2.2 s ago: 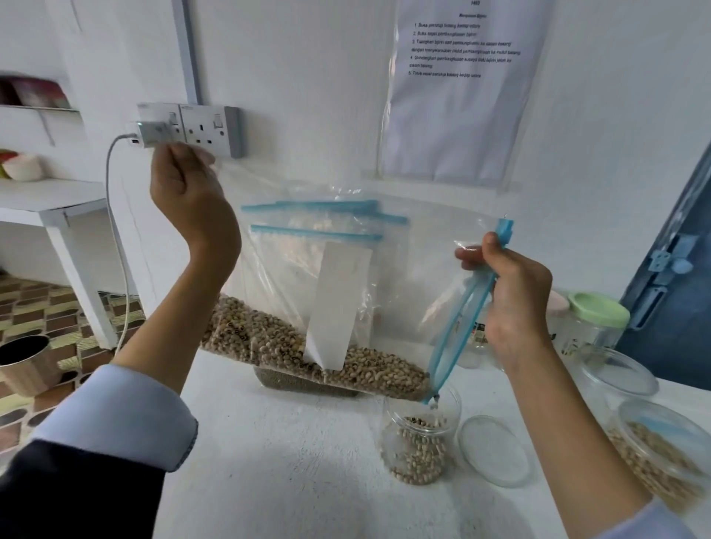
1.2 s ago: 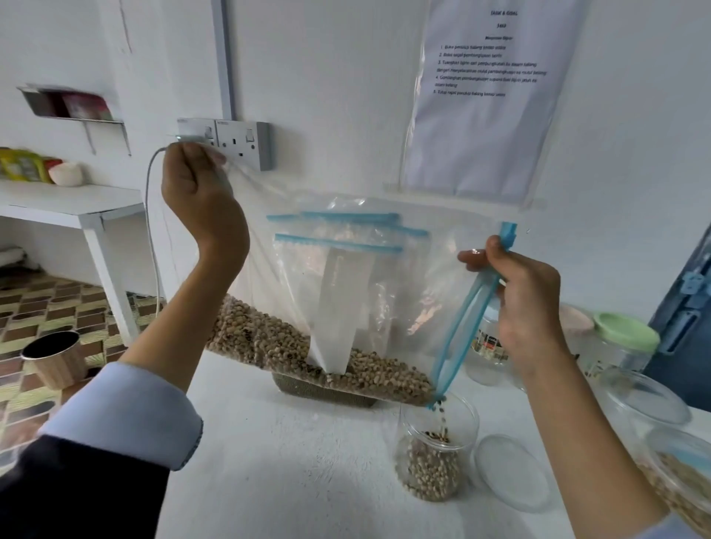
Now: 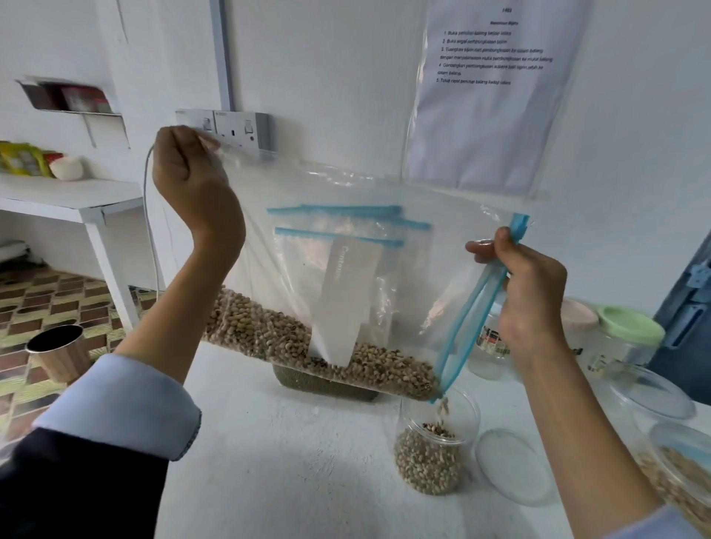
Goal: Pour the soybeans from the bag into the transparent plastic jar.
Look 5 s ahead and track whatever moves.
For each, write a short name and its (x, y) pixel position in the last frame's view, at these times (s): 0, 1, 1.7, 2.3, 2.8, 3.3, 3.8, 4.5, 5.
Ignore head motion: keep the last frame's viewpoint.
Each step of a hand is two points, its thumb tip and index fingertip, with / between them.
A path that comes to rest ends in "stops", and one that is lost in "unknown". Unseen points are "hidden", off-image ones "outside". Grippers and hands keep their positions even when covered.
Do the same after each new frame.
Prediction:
left hand: (182, 131)/(208, 139) (204, 142)/(225, 154) (207, 148)/(229, 164) (194, 143)/(217, 156) (197, 143)/(222, 157) (201, 141)/(224, 153) (195, 134)/(217, 147) (179, 122)/(210, 132) (171, 121)/(197, 134)
right hand: (495, 228)/(476, 241) (495, 234)/(479, 249) (498, 238)/(484, 251) (481, 231)/(467, 245) (483, 239)/(469, 253) (491, 234)/(474, 250) (476, 234)/(461, 250) (478, 236)/(463, 246) (482, 237)/(464, 246)

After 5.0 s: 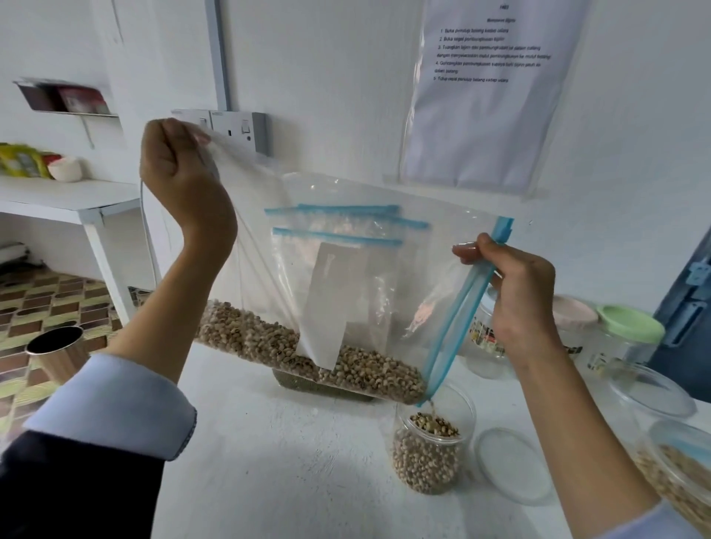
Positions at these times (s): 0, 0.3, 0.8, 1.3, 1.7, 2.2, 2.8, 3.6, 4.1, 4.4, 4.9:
large clear plastic bag with blue zipper: (337, 283) (338, 286) (347, 294) (351, 301) (348, 300) (337, 290) (345, 289) (349, 291) (344, 294) (351, 290) (346, 296)
left hand: (165, 121)/(190, 134) (175, 131)/(198, 146) (190, 148)/(210, 158) (203, 154)/(224, 170) (197, 151)/(220, 165) (168, 136)/(199, 144) (186, 141)/(208, 155) (189, 140)/(215, 153) (190, 145)/(215, 158) (193, 144)/(218, 159) (192, 143)/(213, 157)
right hand: (479, 235)/(462, 245) (482, 233)/(466, 245) (488, 242)/(472, 253) (490, 252)/(474, 264) (489, 250)/(473, 263) (475, 238)/(459, 250) (486, 245)/(468, 256) (489, 246)/(473, 260) (477, 240)/(462, 257) (487, 246)/(470, 259) (488, 249)/(474, 264)

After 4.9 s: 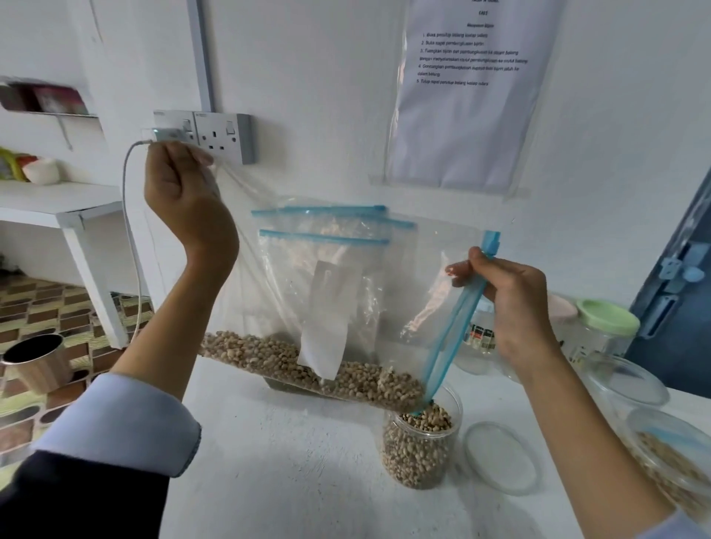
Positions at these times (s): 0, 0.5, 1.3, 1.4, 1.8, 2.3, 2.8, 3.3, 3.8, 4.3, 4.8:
left hand: (176, 145)/(198, 159) (163, 149)/(185, 163) (174, 151)/(198, 163) (176, 153)/(197, 165) (167, 145)/(189, 155) (185, 145)/(207, 161) (182, 141)/(205, 154) (170, 142)/(195, 158) (179, 147)/(202, 165) (175, 139)/(199, 157) (168, 138)/(194, 155)
right hand: (472, 248)/(458, 262) (456, 241)/(443, 254) (479, 250)/(462, 266) (473, 249)/(458, 264) (470, 247)/(453, 259) (470, 249)/(455, 263) (481, 246)/(466, 260) (463, 243)/(448, 256) (478, 247)/(462, 261) (480, 248)/(462, 262) (467, 248)/(453, 260)

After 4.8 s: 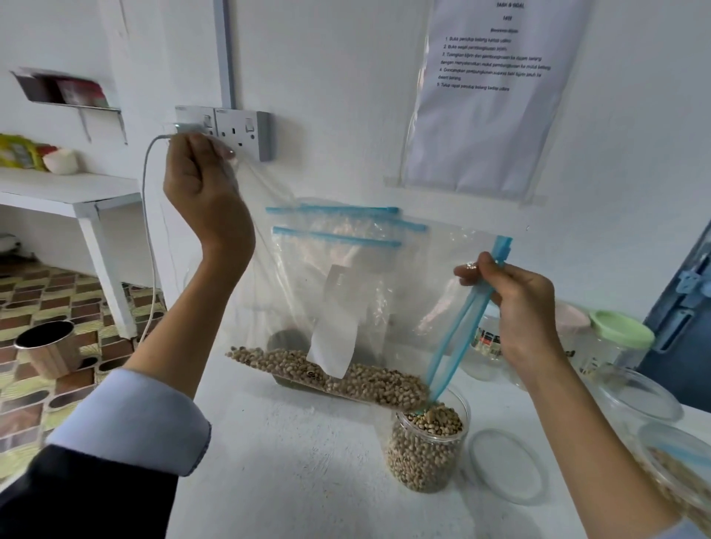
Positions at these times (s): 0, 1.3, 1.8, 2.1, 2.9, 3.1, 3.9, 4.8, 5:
large clear plastic bag with blue zipper: (349, 296) (352, 292) (359, 290) (361, 292) (358, 285) (362, 285) (361, 285) (364, 282) (369, 279)
left hand: (195, 133)/(219, 150) (192, 130)/(215, 148) (203, 133)/(227, 151) (209, 130)/(229, 147) (197, 119)/(222, 141) (202, 128)/(228, 146) (210, 111)/(234, 129) (235, 109)/(256, 122) (244, 119)/(264, 128)
right hand: (484, 253)/(468, 264) (485, 249)/(467, 261) (498, 250)/(480, 264) (502, 255)/(485, 269) (496, 252)/(479, 262) (502, 252)/(480, 264) (500, 256)/(481, 267) (501, 255)/(485, 265) (509, 256)/(495, 265)

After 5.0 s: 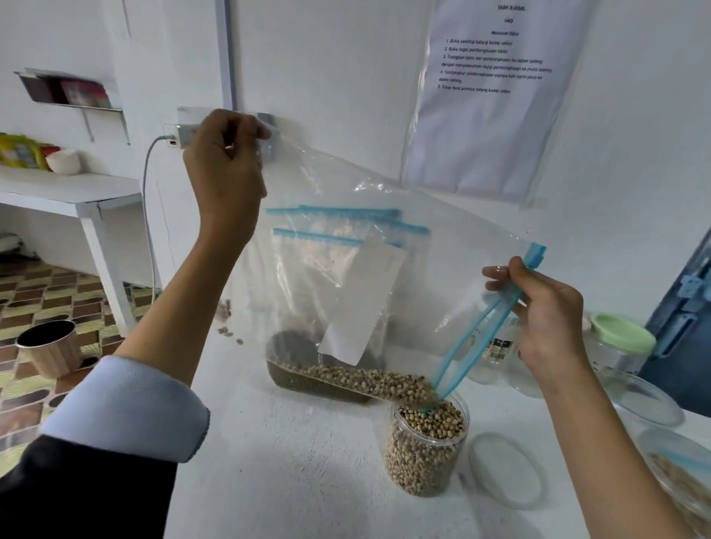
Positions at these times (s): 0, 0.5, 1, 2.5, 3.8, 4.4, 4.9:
large clear plastic bag with blue zipper: (368, 281) (368, 276) (357, 278) (366, 276) (386, 267) (384, 273) (382, 281)
left hand: (243, 120)/(263, 130) (238, 103)/(257, 128) (227, 95)/(249, 121) (257, 87)/(277, 115) (321, 121)/(345, 98) (329, 125)/(360, 104) (325, 183)/(302, 128)
right hand: (508, 259)/(494, 268) (509, 256)/(493, 265) (500, 257)/(484, 267) (522, 263)/(504, 273) (541, 278)/(528, 286) (545, 285)/(528, 292) (542, 285)/(526, 291)

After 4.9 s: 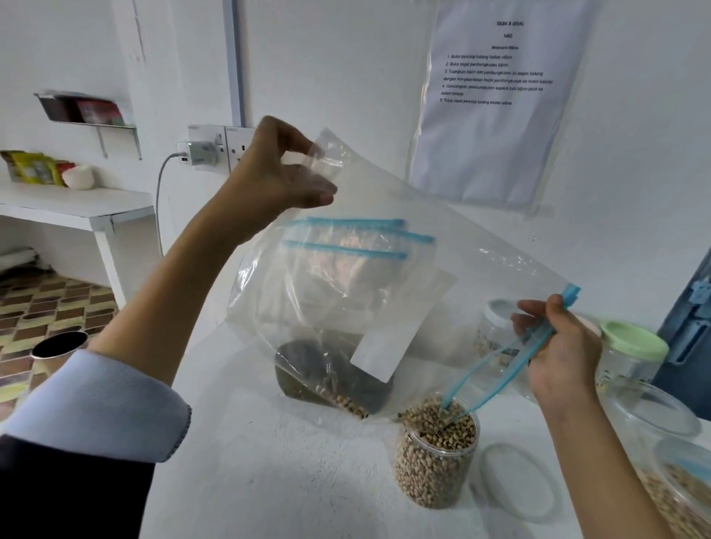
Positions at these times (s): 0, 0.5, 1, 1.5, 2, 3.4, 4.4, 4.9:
large clear plastic bag with blue zipper: (389, 291) (402, 309) (403, 306) (400, 295) (409, 283) (417, 263) (417, 260) (420, 257)
left hand: (332, 197)/(309, 146) (317, 225)/(327, 229) (306, 250)/(292, 256) (302, 256)/(298, 250) (309, 227)/(313, 240) (330, 193)/(340, 203) (333, 182)/(343, 194) (337, 177)/(343, 190)

